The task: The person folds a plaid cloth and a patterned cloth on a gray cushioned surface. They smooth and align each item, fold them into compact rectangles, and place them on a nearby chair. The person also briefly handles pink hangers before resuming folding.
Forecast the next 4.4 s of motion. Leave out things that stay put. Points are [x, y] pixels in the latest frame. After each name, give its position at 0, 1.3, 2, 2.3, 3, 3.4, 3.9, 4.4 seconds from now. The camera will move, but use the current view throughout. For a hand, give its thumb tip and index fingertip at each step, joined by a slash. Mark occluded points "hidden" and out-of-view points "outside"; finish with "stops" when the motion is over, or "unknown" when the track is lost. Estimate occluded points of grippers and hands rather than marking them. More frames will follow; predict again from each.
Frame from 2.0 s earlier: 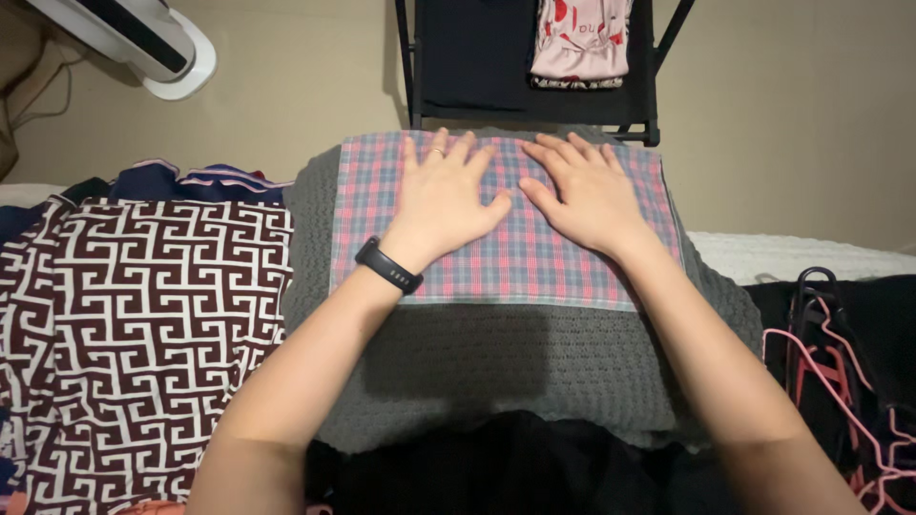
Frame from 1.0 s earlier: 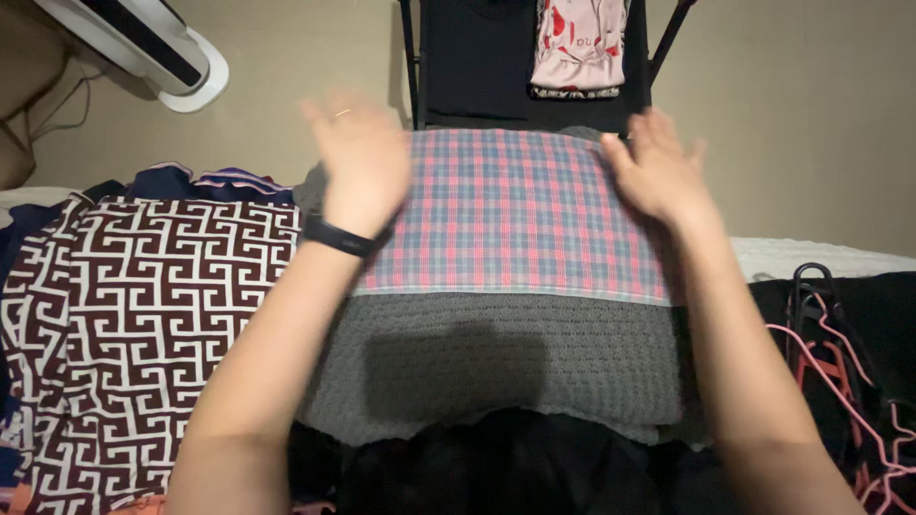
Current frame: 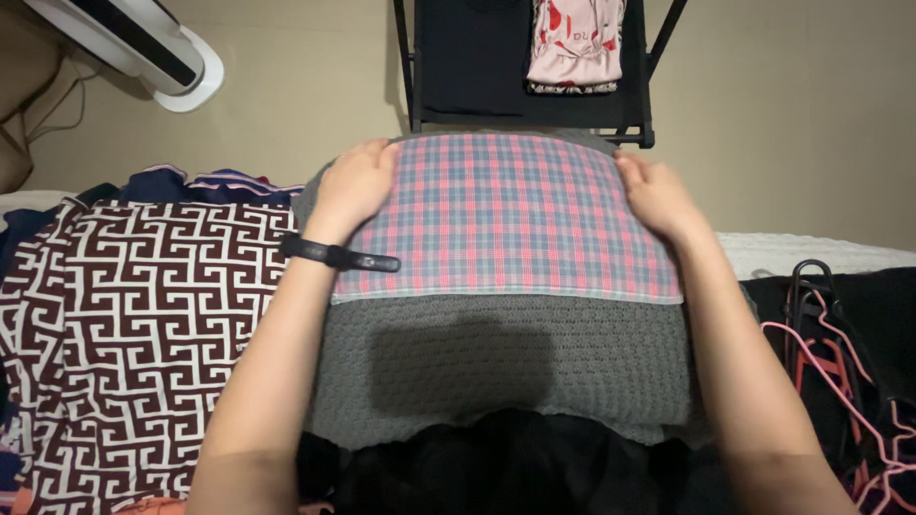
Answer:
pink and blue plaid cloth: [507, 215] [501, 207] outside [517, 202] [522, 227] [539, 234] [558, 221] [494, 235]
left hand: [391, 147]/[387, 145] [344, 138]/[344, 139] outside [334, 274]/[334, 267] [415, 269]/[398, 225] [595, 232]/[566, 171] [598, 218]/[568, 166] [393, 144]/[447, 154]
right hand: [621, 162]/[617, 155] [647, 156]/[639, 153] [843, 12]/[849, 45] [730, 275]/[729, 275] [706, 261]/[700, 228] [702, 248]/[695, 189] [732, 217]/[749, 132] [506, 209]/[503, 100]

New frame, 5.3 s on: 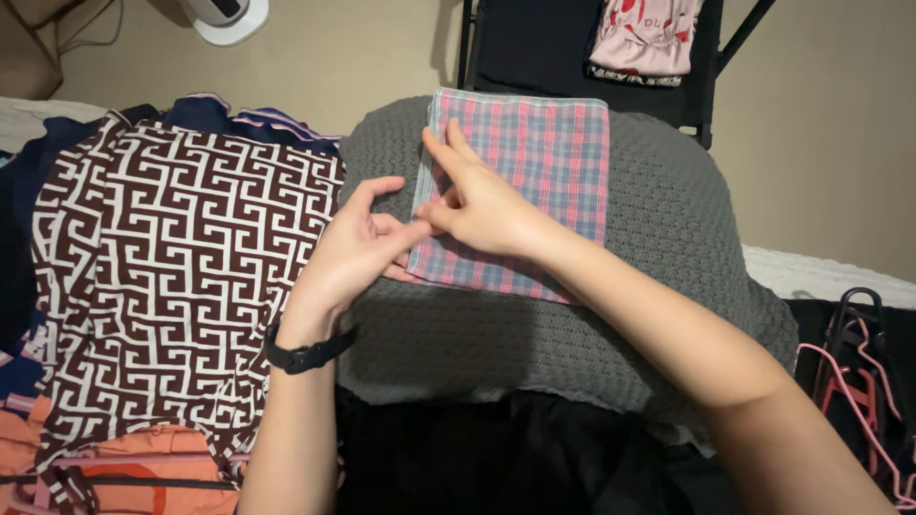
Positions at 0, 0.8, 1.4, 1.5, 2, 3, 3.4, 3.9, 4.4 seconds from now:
left hand: [420, 228]/[404, 188] [415, 254]/[401, 227] [455, 176]/[453, 132] [452, 176]/[449, 123] [406, 177]/[397, 121] [473, 159]/[441, 119] [477, 185]/[477, 125] [480, 228]/[449, 174] [408, 230]/[404, 182]
right hand: [421, 210]/[425, 126] [435, 261]/[433, 186] [489, 237]/[495, 165] [488, 239]/[496, 168] [486, 246]/[514, 160] [517, 198]/[589, 130] [542, 194]/[571, 132] [491, 247]/[523, 177] [552, 264]/[563, 192]

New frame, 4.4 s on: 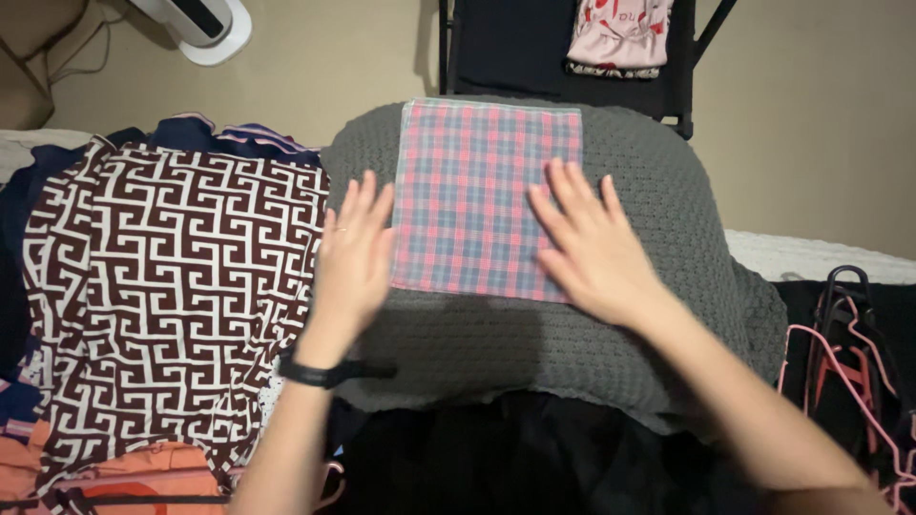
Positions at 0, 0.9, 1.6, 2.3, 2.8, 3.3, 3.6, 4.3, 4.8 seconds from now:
pink and blue plaid cloth: [488, 199] [518, 217] [538, 247] [539, 253] [541, 221] [535, 224] [530, 226] [532, 221] [535, 218]
left hand: [391, 229]/[384, 181] [428, 281]/[468, 261] [444, 329]/[485, 308] [462, 284]/[479, 269] [469, 201]/[459, 206] [462, 189]/[443, 204] [455, 188]/[439, 205] [456, 185]/[434, 199] [528, 228]/[528, 188]
right hand: [534, 255]/[542, 183] [634, 266]/[552, 243] [642, 326]/[565, 286] [624, 299]/[596, 273] [616, 211]/[617, 209] [614, 198]/[631, 222] [606, 202]/[627, 222] [614, 200]/[637, 217] [598, 219]/[590, 182]

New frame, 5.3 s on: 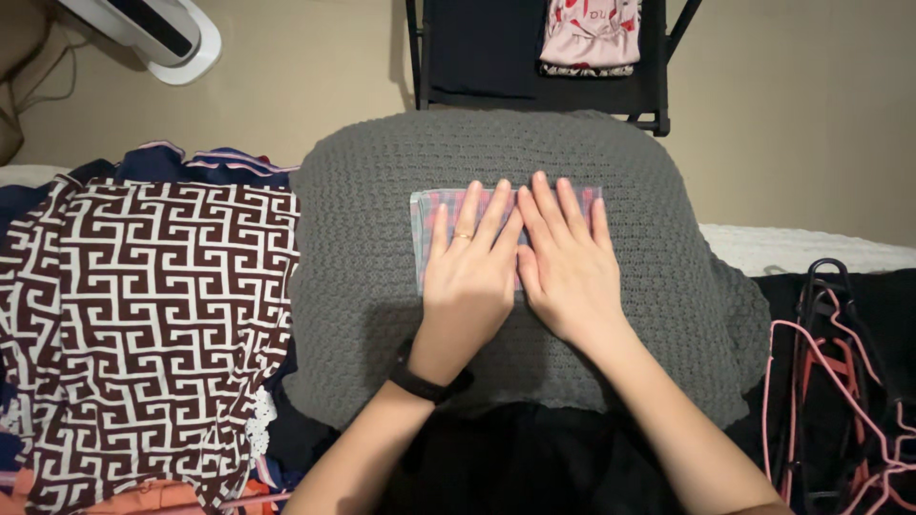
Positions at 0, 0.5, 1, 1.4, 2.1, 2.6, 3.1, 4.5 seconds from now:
pink and blue plaid cloth: [511, 239] [511, 239] [511, 239] [513, 237] [559, 218] [503, 247] [487, 263] [487, 263]
left hand: [512, 253]/[514, 204] [499, 241]/[479, 186] [477, 230]/[436, 175] [561, 321]/[561, 251] [539, 248]/[558, 186] [487, 222]/[508, 200] [424, 253]/[397, 193] [467, 326]/[460, 249]
right hand: [521, 251]/[526, 190] [512, 252]/[540, 187] [529, 248]/[587, 177] [581, 203]/[595, 153] [689, 123]/[625, 87] [553, 259]/[520, 228] [584, 294]/[595, 225] [546, 298]/[511, 246]

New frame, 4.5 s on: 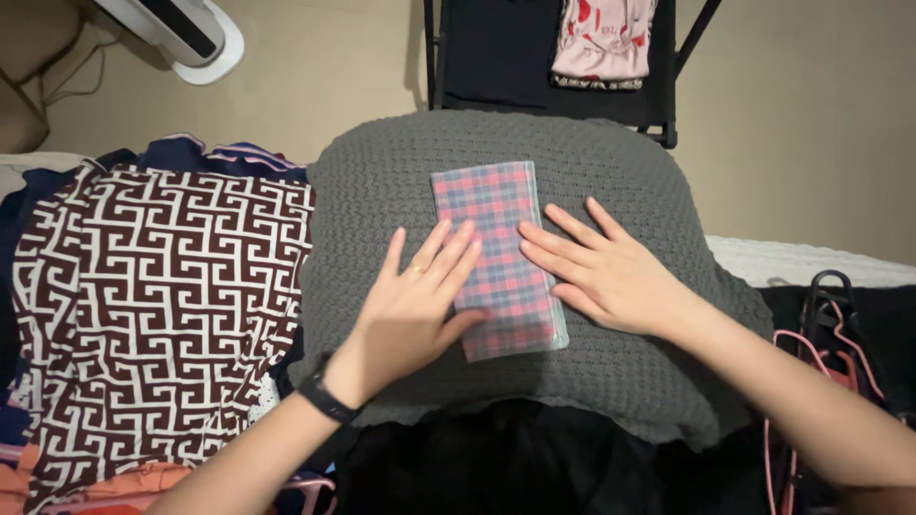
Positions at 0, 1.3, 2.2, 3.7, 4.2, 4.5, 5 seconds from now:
pink and blue plaid cloth: [499, 259] [495, 239] [490, 233] stops
left hand: [478, 321]/[475, 244] [467, 272]/[461, 280] [453, 203]/[440, 217] [484, 242]/[475, 184] [483, 244]/[463, 187] [471, 242]/[449, 188] [464, 243]/[447, 185]
right hand: [557, 297]/[524, 244] [540, 264]/[530, 248] [515, 199]/[542, 213] [493, 241]/[493, 188] [490, 255]/[506, 190] [509, 244]/[525, 184] [540, 229]/[553, 166]

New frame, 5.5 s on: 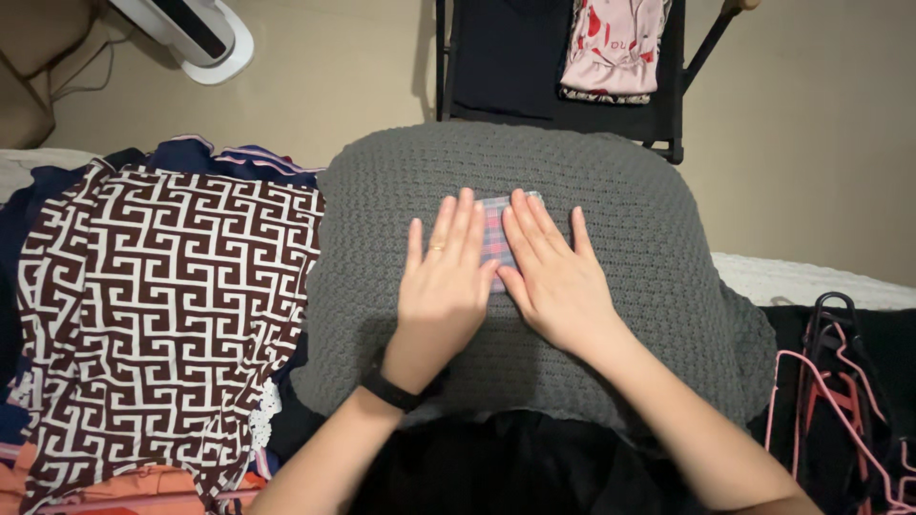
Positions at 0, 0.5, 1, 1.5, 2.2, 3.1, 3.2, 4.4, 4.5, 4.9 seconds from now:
pink and blue plaid cloth: [497, 242] [503, 236] [533, 223] [527, 231] [524, 235] [524, 235] [524, 235] [531, 229] [533, 226] [550, 215]
left hand: [493, 265]/[477, 207] [467, 287]/[489, 243] [493, 183]/[488, 193] [488, 188]/[456, 198] [518, 245]/[506, 189] [493, 239]/[464, 182] [492, 238]/[464, 181] [448, 205]/[473, 198] [461, 203]/[485, 194] [498, 196]/[521, 180]
right hand: [500, 271]/[510, 209] [541, 280]/[518, 223] [570, 193]/[598, 136] [566, 202]/[590, 163] [526, 253]/[538, 196] [518, 262]/[568, 192] [518, 262]/[568, 191] [668, 200]/[595, 190] [680, 196]/[597, 187] [694, 176]/[598, 167]

